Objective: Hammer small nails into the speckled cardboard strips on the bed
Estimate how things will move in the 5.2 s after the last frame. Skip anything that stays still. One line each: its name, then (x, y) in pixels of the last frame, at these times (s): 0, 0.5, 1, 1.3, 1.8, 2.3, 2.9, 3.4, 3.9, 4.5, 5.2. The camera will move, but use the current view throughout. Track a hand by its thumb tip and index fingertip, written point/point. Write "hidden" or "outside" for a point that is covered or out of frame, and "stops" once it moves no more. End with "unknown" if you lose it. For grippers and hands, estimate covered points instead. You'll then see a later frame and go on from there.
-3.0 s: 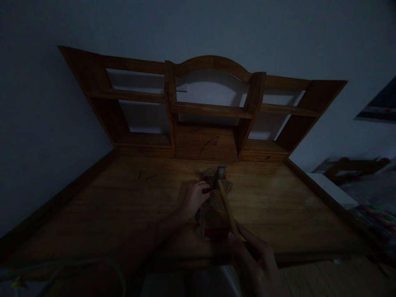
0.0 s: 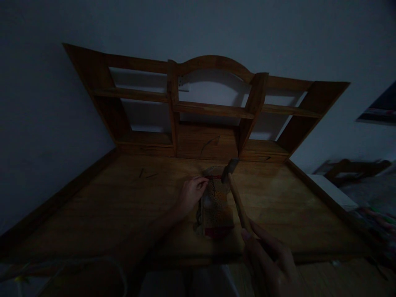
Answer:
wooden-handled hammer: (237, 207) (239, 204) (239, 204) (239, 204) (238, 205) (231, 204) (227, 203) (227, 202) (227, 201) (233, 202) (265, 208)
left hand: (206, 183)/(210, 182) (208, 186)/(212, 181) (212, 184)/(213, 183) (213, 184)/(213, 184) (213, 187)/(216, 187) (214, 187)/(215, 186) (212, 188)/(213, 187) (212, 188)/(214, 187) (212, 189)/(214, 187) (212, 188)/(214, 187) (202, 179)/(206, 171)

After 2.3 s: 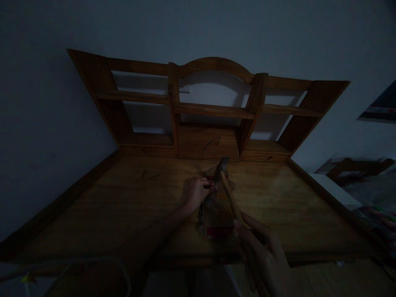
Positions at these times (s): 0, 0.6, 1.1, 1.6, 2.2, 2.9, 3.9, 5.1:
wooden-handled hammer: (233, 204) (230, 203) (229, 202) (230, 201) (235, 201) (268, 208) stops
left hand: (216, 187)/(217, 187) (214, 188)/(215, 187) (214, 189)/(216, 187) (214, 189)/(216, 187) (214, 188)/(216, 187) (204, 180)/(208, 171) (208, 186)/(221, 176) (210, 192)/(224, 182)
right hand: (240, 223)/(240, 217) (235, 225)/(234, 215) (234, 222)/(232, 214) (234, 220)/(232, 213) (240, 223)/(238, 216) (274, 215)/(266, 222) (274, 214)/(265, 213) (275, 215)/(267, 215)

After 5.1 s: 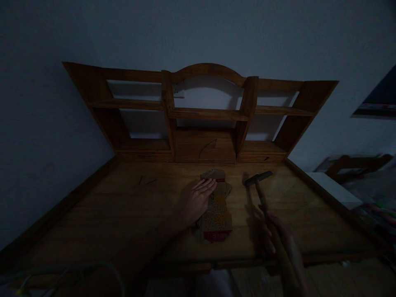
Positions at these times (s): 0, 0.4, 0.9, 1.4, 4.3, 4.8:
small dark nail: (150, 181) (150, 181) (150, 181) (150, 181) hidden (203, 167)
left hand: (206, 196)/(220, 184) (206, 194)/(219, 182) (207, 199)/(221, 193) (199, 184)/(208, 175) unknown
right hand: (270, 216)/(262, 216) (270, 217)/(261, 214) (270, 217)/(260, 215) (270, 216)/(262, 216) (262, 219)/(259, 215) (260, 216)/(259, 217)

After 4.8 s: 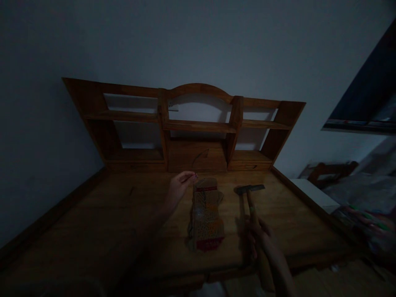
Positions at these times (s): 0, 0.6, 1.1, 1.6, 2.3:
small dark nail: (196, 176) (204, 198) (208, 205) (208, 207) (208, 209)
left hand: (196, 178)/(195, 177) (206, 198)/(204, 198) (208, 207)/(208, 205) (208, 208)/(207, 207) (208, 209)/(207, 210)

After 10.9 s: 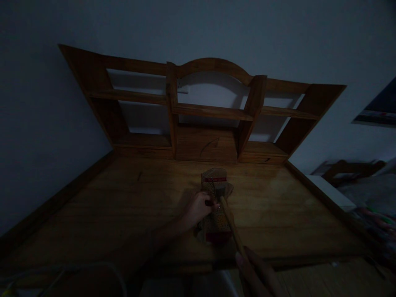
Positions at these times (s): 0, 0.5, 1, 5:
wooden-handled hammer: hidden hidden (257, 213) (269, 216)

